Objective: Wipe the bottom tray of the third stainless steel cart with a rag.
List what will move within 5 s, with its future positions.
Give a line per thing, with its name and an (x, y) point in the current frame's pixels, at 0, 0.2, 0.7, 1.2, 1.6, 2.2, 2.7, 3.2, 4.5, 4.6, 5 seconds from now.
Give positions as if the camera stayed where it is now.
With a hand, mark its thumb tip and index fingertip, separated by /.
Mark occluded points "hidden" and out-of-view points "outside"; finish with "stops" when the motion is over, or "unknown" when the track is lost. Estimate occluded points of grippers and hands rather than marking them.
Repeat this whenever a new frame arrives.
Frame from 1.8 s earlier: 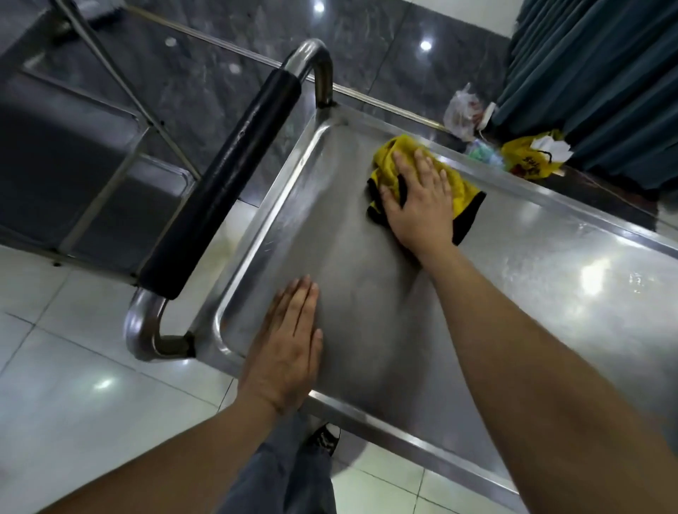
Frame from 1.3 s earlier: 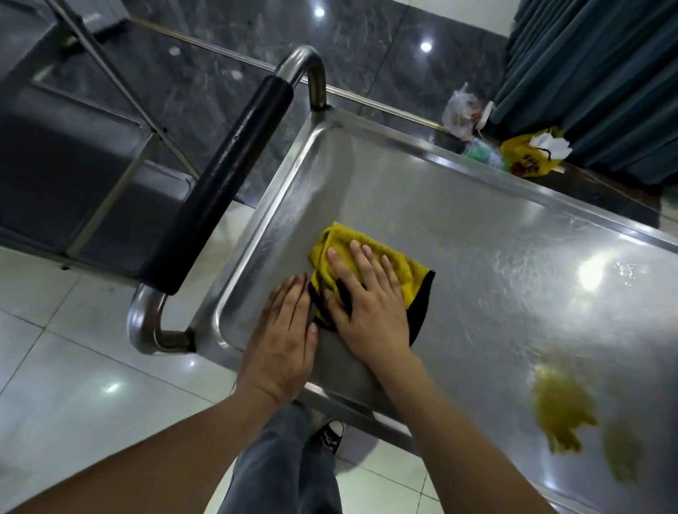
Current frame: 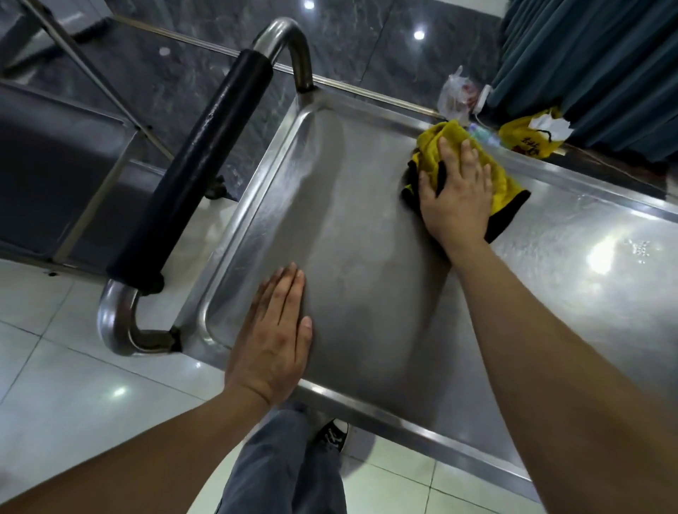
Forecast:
yellow rag with black trim: (461, 182) (442, 242) (464, 303) (498, 247) (474, 370) (587, 429) outside (628, 410) (600, 332) (599, 331) (589, 226)
left hand: (303, 316)/(294, 273) (304, 316)/(294, 273) (310, 318)/(299, 275) (310, 319)/(297, 274) (310, 320)/(297, 276) (480, 388)/(461, 337) (505, 404)/(480, 349) (508, 406)/(483, 350) (512, 382)/(495, 338) (532, 379)/(523, 328) (530, 379)/(522, 327)
right hand: (422, 181)/(445, 152) (401, 247)/(426, 213) (423, 290)/(451, 258) (452, 241)/(487, 212) (433, 362)/(467, 327) (566, 402)/(617, 390) outside (579, 388)/(606, 354) (558, 321)/(581, 288) (557, 317)/(578, 284) (554, 221)/(571, 191)

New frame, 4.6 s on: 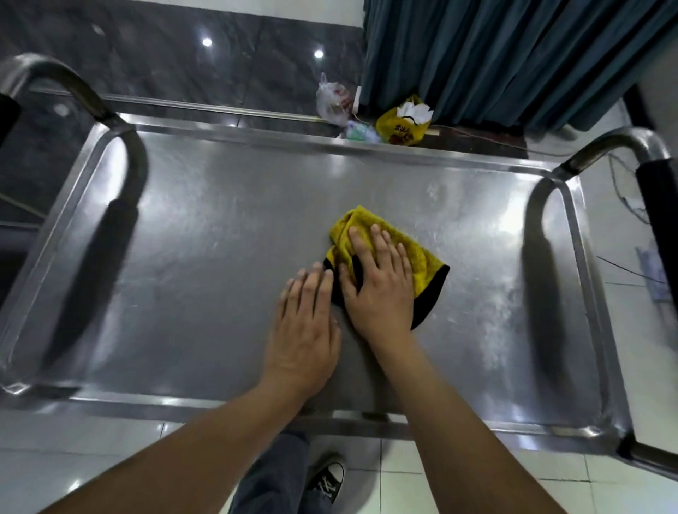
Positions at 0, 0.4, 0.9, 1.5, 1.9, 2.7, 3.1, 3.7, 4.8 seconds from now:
yellow rag with black trim: (383, 265) (369, 180) (466, 195) (551, 195) (553, 203) (425, 249) (467, 340) (573, 394) (523, 369)
left hand: (329, 321)/(319, 279) (336, 323)/(323, 278) (339, 322)/(324, 279) (340, 322)/(324, 280) (340, 322)/(324, 279) (339, 321)/(323, 278) (337, 319)/(318, 277) (415, 398)/(404, 341) (413, 402)/(406, 341)
right hand: (348, 262)/(359, 229) (336, 182)/(348, 153) (435, 180)/(464, 164) (524, 179)/(554, 163) (522, 190)/(547, 172) (388, 253)/(400, 218) (428, 332)/(451, 298) (531, 386)/(559, 352) (483, 367)/(502, 327)

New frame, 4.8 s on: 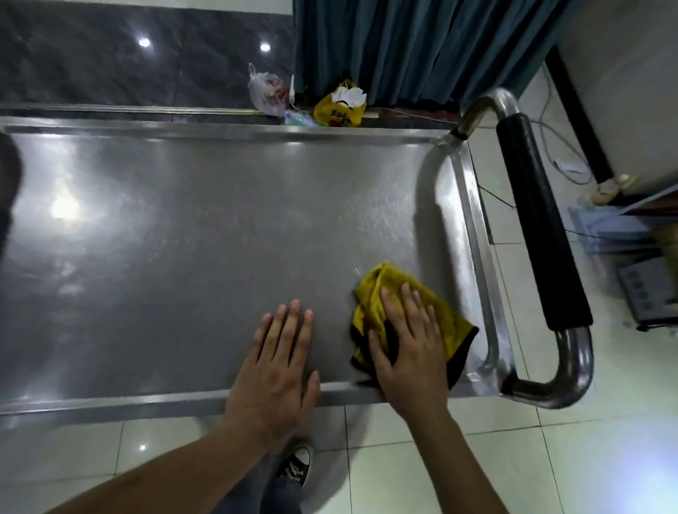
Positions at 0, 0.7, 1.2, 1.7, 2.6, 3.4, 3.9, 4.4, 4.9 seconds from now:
yellow rag with black trim: (410, 325) (381, 185) (374, 332) (383, 296) (303, 179) (254, 281) (112, 319) (43, 175) outside
left hand: (314, 373)/(303, 316) (315, 368)/(303, 312) (315, 371)/(301, 314) (144, 338)/(124, 298) (134, 332)/(118, 291) (101, 334)/(98, 289) outside outside outside
right hand: (375, 329)/(390, 290) (347, 186)/(362, 157) (341, 326)/(365, 293) (354, 279)/(385, 253) (267, 177)/(291, 151) (221, 269)/(248, 237) (78, 320)/(98, 277) outside/(18, 143) outside

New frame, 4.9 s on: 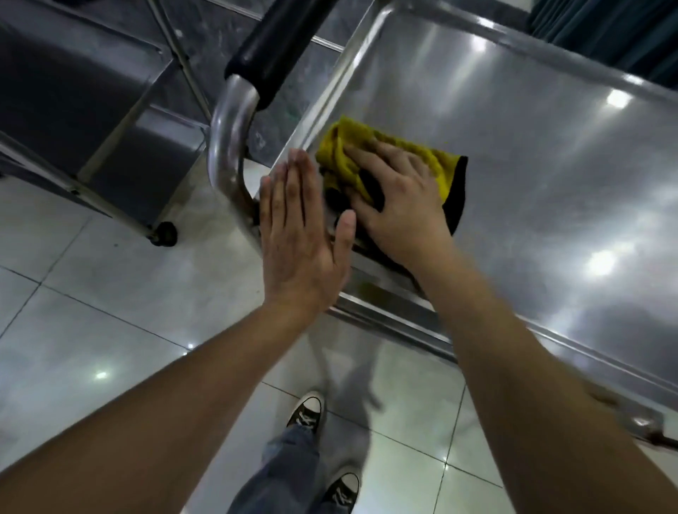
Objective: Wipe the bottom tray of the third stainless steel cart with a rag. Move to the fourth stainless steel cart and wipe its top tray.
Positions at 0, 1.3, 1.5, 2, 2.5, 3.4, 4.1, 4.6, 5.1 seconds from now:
yellow rag with black trim: (390, 182) (417, 355) (417, 346) (418, 305) (373, 246) (356, 251) (371, 293) (431, 321) (569, 380)
left hand: (347, 208)/(302, 159) (352, 377)/(345, 344) (350, 371)/(345, 342) (337, 316)/(331, 294) (329, 311)/(330, 296) (319, 310)/(321, 304) (317, 302)/(315, 302) (374, 336)/(372, 310) (378, 334)/(375, 309)
right hand: (349, 189)/(353, 147) (419, 366)/(428, 339) (418, 354)/(429, 331) (409, 295)/(422, 276) (350, 237)/(355, 217) (332, 251)/(343, 226) (356, 290)/(367, 266) (414, 315)/(428, 294) (554, 360)/(577, 355)

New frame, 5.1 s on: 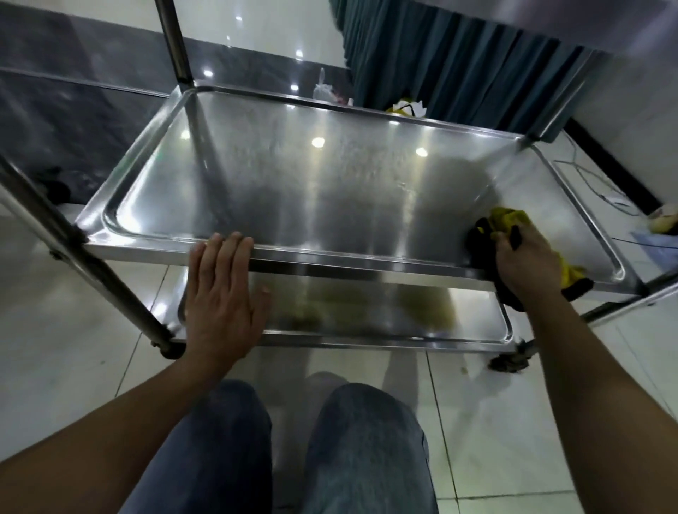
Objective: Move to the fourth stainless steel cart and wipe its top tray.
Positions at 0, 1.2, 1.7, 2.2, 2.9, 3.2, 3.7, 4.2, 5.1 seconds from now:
yellow rag with black trim: (521, 254) (231, 170) (315, 189) (422, 205) (575, 243) (480, 217) (454, 196) (547, 208) (534, 230)
left hand: (263, 281)/(243, 242) (259, 285)/(240, 237) (257, 278)/(234, 236) (337, 248)/(325, 218) (418, 231)/(387, 217) (411, 234)/(380, 227) (413, 236)/(382, 219) (414, 235)/(384, 218) (406, 235)/(383, 215)
right hand: (495, 236)/(512, 225) (190, 170)/(191, 145) (287, 186)/(292, 164) (398, 190)/(415, 175) (557, 224)/(578, 217) (468, 213)/(478, 194) (429, 196)/(435, 177) (505, 186)/(516, 181) (509, 220)/(520, 200)

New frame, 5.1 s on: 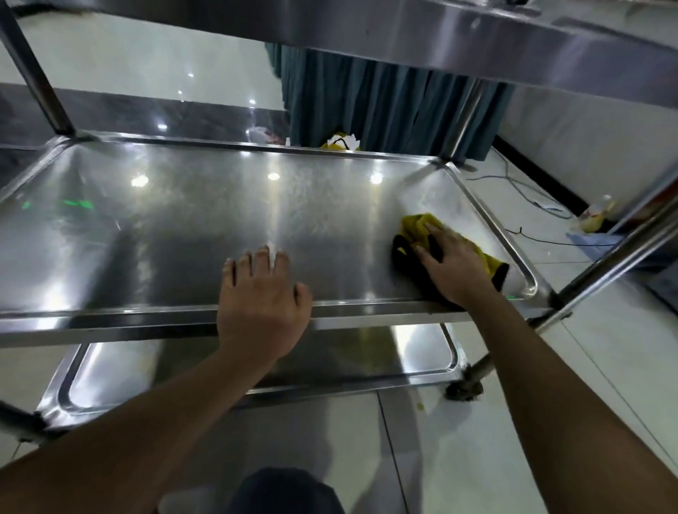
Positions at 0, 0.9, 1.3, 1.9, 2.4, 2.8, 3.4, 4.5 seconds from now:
yellow rag with black trim: (445, 254) (331, 231) (318, 238) (232, 238) (121, 211) (6, 249) (242, 286) hidden
left hand: (291, 282)/(272, 261) (298, 278)/(270, 256) (80, 279)/(68, 266) outside outside outside outside unknown
right hand: (417, 247)/(428, 224) (300, 231)/(307, 207) (285, 234)/(294, 209) (192, 234)/(200, 207) (67, 216)/(87, 189) outside (210, 281)/(235, 265) unknown

